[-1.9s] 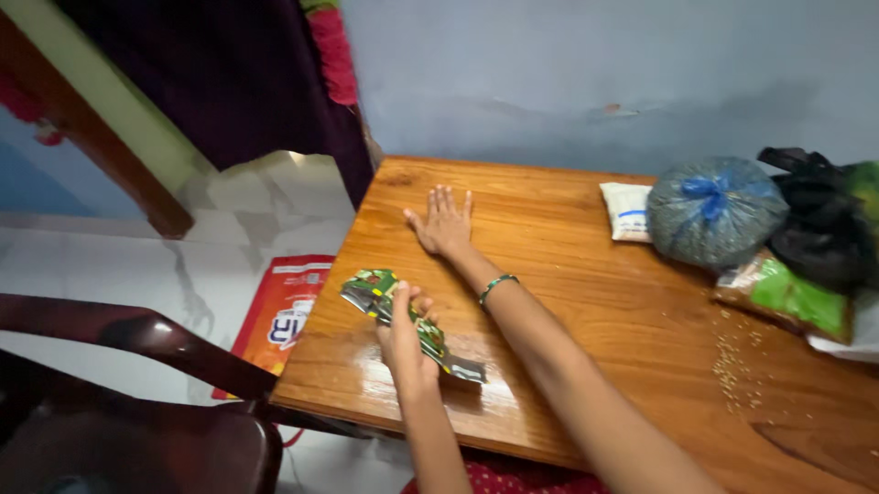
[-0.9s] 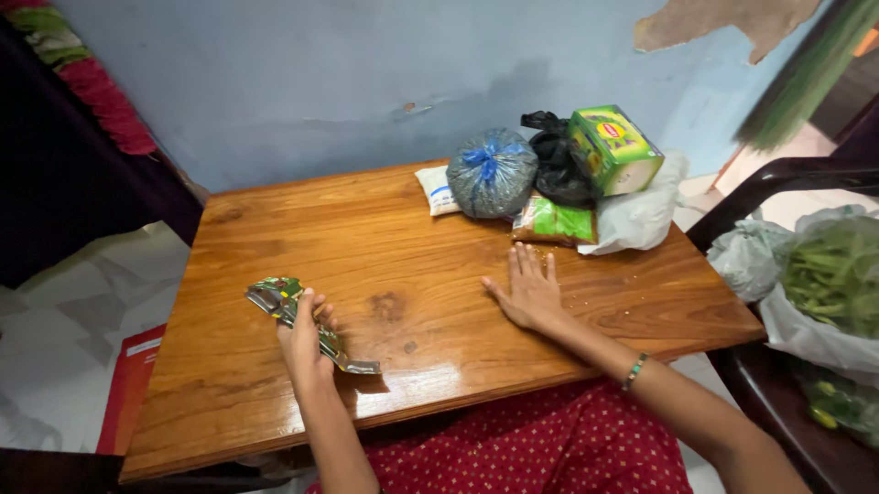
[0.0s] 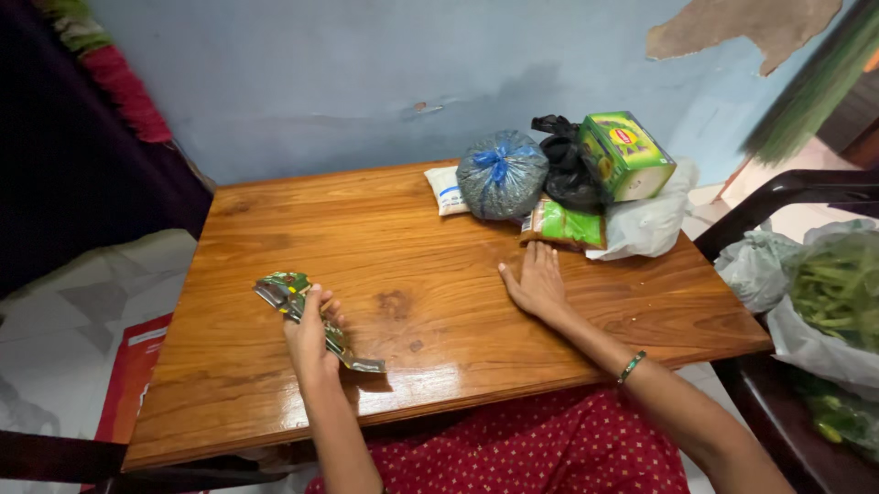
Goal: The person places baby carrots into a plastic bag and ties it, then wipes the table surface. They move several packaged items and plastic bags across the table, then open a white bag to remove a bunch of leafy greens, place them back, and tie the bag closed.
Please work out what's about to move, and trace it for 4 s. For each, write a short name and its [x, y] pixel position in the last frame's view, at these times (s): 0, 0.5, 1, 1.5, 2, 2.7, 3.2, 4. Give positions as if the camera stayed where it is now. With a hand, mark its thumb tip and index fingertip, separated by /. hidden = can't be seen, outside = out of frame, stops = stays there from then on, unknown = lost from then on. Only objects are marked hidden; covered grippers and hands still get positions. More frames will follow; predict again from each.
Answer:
right hand: [503, 265]/[535, 240] [459, 250]/[463, 222] [625, 284]/[673, 266] [548, 273]/[577, 254] [568, 290]/[597, 264] [393, 247]/[434, 222] [415, 244]/[457, 220] [459, 271]/[490, 235]

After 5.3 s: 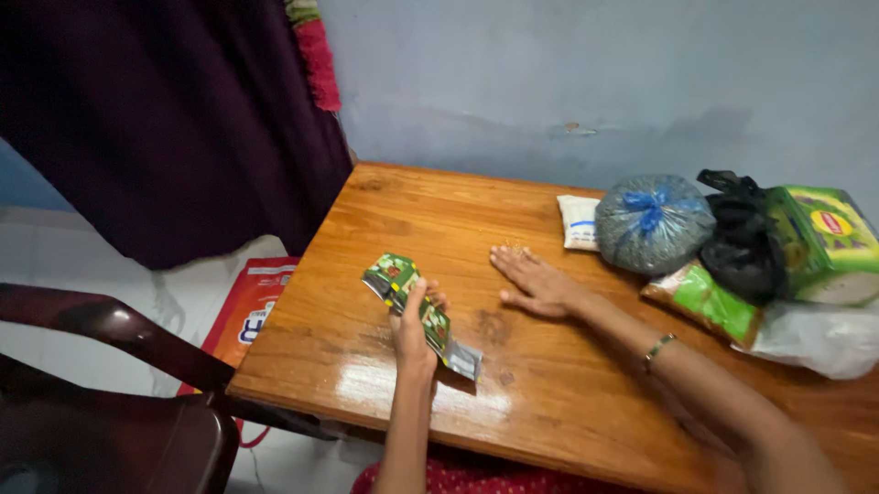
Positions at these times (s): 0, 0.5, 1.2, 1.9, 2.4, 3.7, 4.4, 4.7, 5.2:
strip of green sachets: [422, 313] [438, 312] [415, 315] [436, 321] [448, 320] [501, 323] [430, 203] [392, 194] [384, 200]
spilled grains: [516, 248] [519, 217] [523, 173] hidden hidden hidden hidden hidden hidden
left hand: [421, 283]/[421, 279] [432, 278]/[434, 276] [409, 287]/[412, 284] [434, 293]/[436, 295] [447, 289]/[444, 289] [494, 283]/[509, 266] [441, 287]/[430, 283] [429, 289]/[417, 285] [449, 288]/[444, 286]
right hand: [502, 296]/[494, 255] [492, 183]/[505, 164] [411, 286]/[392, 263] [531, 137]/[535, 150] [553, 147]/[549, 138] [536, 220]/[534, 200] [458, 197]/[444, 189] [397, 216]/[383, 192] [514, 282]/[514, 274]

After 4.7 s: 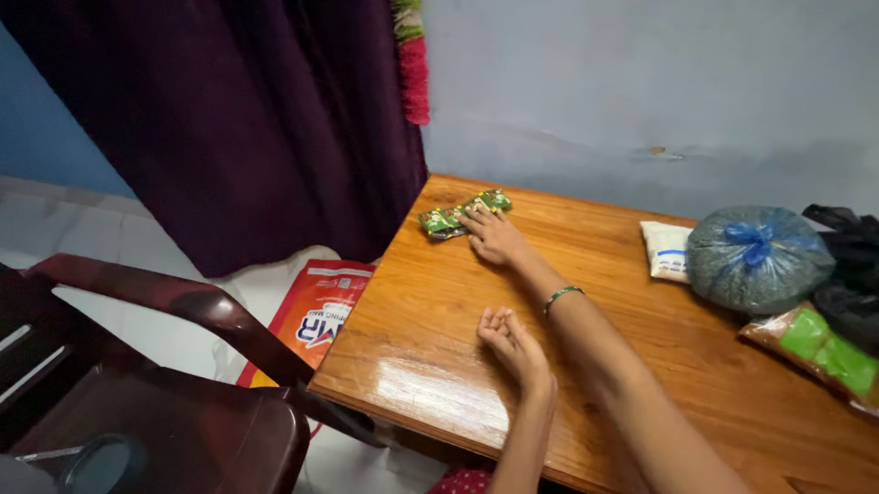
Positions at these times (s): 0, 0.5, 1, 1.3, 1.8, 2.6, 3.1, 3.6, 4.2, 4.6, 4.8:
knotted blue bag of grains: [757, 259] [757, 259] [751, 267] [743, 266] [662, 283] [512, 331] stops
blue ACT II popcorn packet: hidden hidden hidden hidden [793, 297] [760, 281] [649, 376] [634, 357] [407, 278] [408, 272] [414, 267]
left hand: [506, 314]/[491, 308] [527, 315]/[520, 312] [567, 326]/[564, 324] [567, 327]/[564, 323] [579, 331]/[563, 315] [617, 352]/[606, 335] [638, 367]/[643, 368] [625, 351]/[629, 348] [408, 275]/[395, 282] [434, 286]/[421, 265] [452, 274]/[425, 247]
right hand: [469, 236]/[458, 212] [600, 316]/[600, 308] [763, 270]/[773, 253] [760, 233]/[762, 231] [681, 230]/[683, 218] [714, 301]/[742, 279] [648, 430]/[639, 399] [629, 390]/[634, 363] [539, 325]/[537, 302] [595, 352]/[587, 342] [654, 373]/[648, 365]

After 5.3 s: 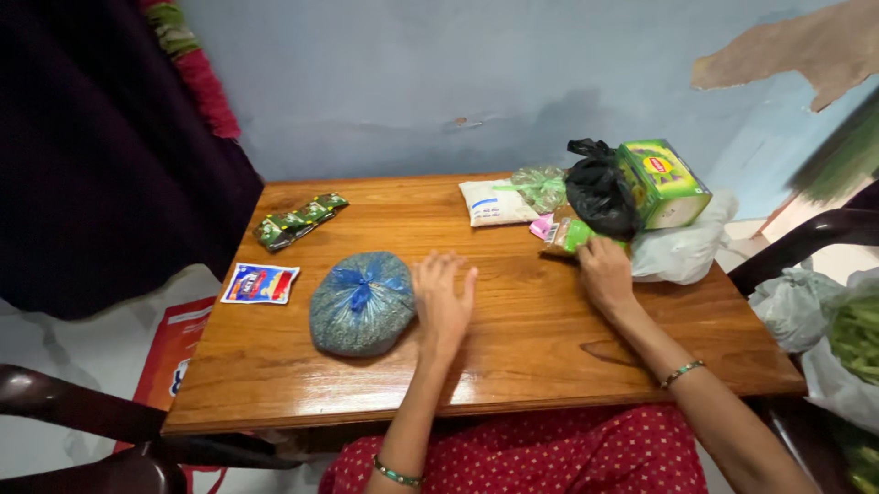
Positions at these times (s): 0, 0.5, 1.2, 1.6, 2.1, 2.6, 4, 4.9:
green and tan millet packet: [580, 240] [557, 246] [514, 324] [523, 323] [510, 290] [239, 374] [223, 374] [223, 374]
green Lipton tea box: [662, 182] [662, 182] [662, 182] [662, 182] [662, 182] [662, 182] [583, 174] [386, 185]
left hand: [474, 268]/[463, 258] [488, 283]/[476, 268] [468, 280]/[459, 278] [504, 285]/[471, 294] [495, 262]/[478, 273] [243, 369]/[217, 386] [435, 254]/[413, 245] [326, 263]/[315, 267]
right hand: [583, 251]/[581, 244] [564, 258]/[558, 253] [510, 314]/[508, 264] [567, 321]/[575, 311] [559, 312]/[560, 278] [458, 333]/[456, 303] [593, 218]/[629, 161] [453, 212]/[440, 190]

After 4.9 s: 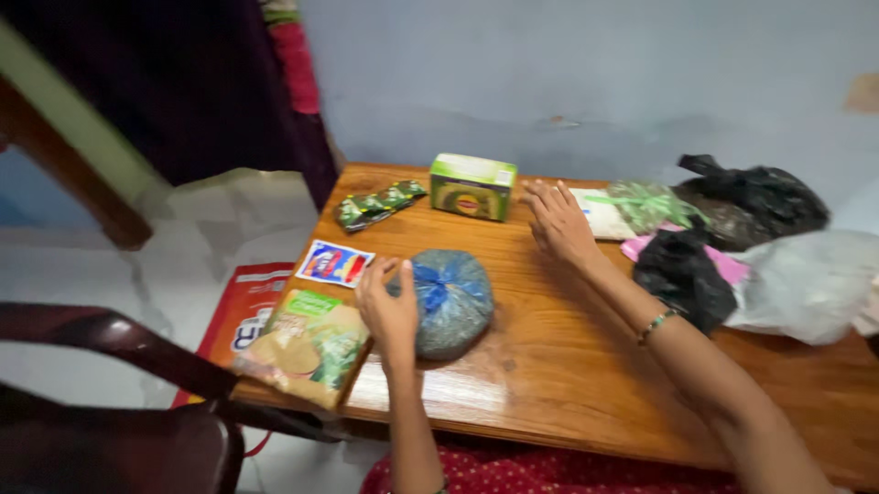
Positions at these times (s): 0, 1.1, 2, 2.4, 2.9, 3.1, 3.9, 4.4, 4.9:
blue ACT II popcorn packet: [335, 265] [335, 265] [335, 265] [335, 265] [322, 259] [345, 257] [286, 327] stops
small knotted black bag: [684, 279] [545, 351] [536, 342] stops
flat pink packet: [683, 255] [683, 255] [682, 247] [302, 301] [318, 341] [309, 345] stops
left hand: [406, 263]/[393, 264] [435, 262]/[421, 260] [433, 257]/[419, 256] [259, 308]/[273, 292] [291, 342]/[242, 360] [272, 341]/[229, 353] [219, 348]/[222, 352] [404, 262]/[396, 260] [485, 258]/[475, 260]
right hand: [538, 224]/[529, 200] [554, 292]/[553, 290] [660, 229]/[676, 214] [349, 292]/[353, 284] [338, 269]/[327, 253] [357, 258]/[349, 253] [297, 365]/[272, 333] [460, 259]/[464, 239] [660, 248]/[669, 248]

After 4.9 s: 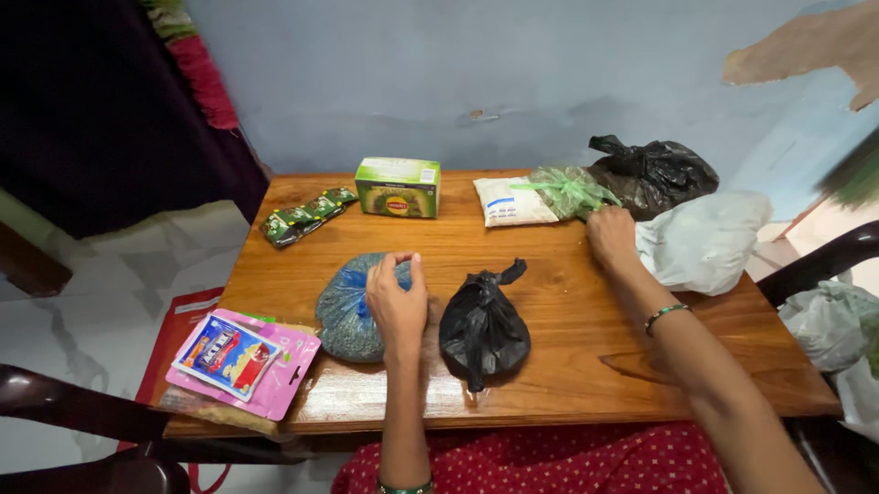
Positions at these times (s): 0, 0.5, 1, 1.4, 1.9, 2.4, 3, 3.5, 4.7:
strip of green sachets: [308, 217] [308, 217] [308, 217] [308, 217] [308, 217] [309, 212] [301, 224] [226, 292] [272, 268]
strip of green sachets: [599, 211] [664, 175] [498, 216] [353, 276] [248, 302] [221, 295] stops
left hand: [416, 257]/[407, 260] [430, 258]/[421, 261] [441, 265]/[465, 251] [373, 278]/[373, 268] [197, 331]/[185, 337] [202, 325]/[192, 329] [240, 319]/[212, 319] [233, 331]/[221, 321] [287, 289]/[262, 279]
right hand: [591, 224]/[598, 223] [684, 149]/[688, 145] [549, 180]/[541, 177] [398, 230]/[402, 228] [309, 301]/[287, 298] [316, 233]/[284, 190] [278, 213]/[311, 228] [289, 294]/[277, 277] [347, 266]/[333, 233]

